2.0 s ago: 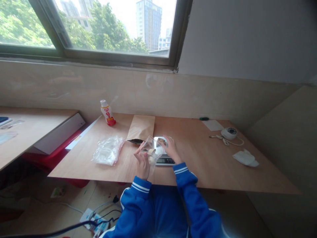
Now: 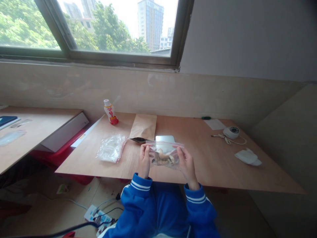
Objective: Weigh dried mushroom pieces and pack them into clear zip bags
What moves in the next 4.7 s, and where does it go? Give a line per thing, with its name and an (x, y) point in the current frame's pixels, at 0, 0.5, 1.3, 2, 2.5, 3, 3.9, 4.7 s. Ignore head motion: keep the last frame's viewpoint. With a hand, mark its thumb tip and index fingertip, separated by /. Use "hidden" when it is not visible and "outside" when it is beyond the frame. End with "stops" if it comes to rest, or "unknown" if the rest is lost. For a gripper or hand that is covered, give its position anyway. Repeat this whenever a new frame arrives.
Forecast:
left hand: (149, 145)/(151, 147) (150, 147)/(153, 149) (150, 147)/(150, 150) (148, 147)/(148, 147) (157, 146)/(158, 146) (157, 147)/(157, 145) (159, 149)/(159, 147) (161, 148)/(161, 145)
right hand: (178, 148)/(172, 147) (178, 148)/(172, 149) (186, 148)/(183, 147) (186, 148)/(183, 148) (164, 147)/(163, 146) (162, 148)/(162, 145) (162, 147)/(162, 150) (164, 147)/(163, 148)

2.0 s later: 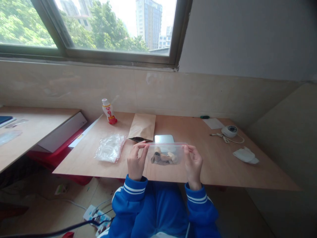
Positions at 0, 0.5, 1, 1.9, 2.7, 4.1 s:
clear zip bag: (165, 155) (160, 152) (159, 153) (160, 153) (162, 152) (161, 155)
left hand: (147, 147)/(147, 146) (156, 145)/(157, 145) (156, 146)/(156, 145) (158, 148)/(158, 146) stops
right hand: (185, 147)/(182, 147) (162, 147)/(162, 145) (161, 147)/(161, 144) (161, 147)/(161, 149) stops

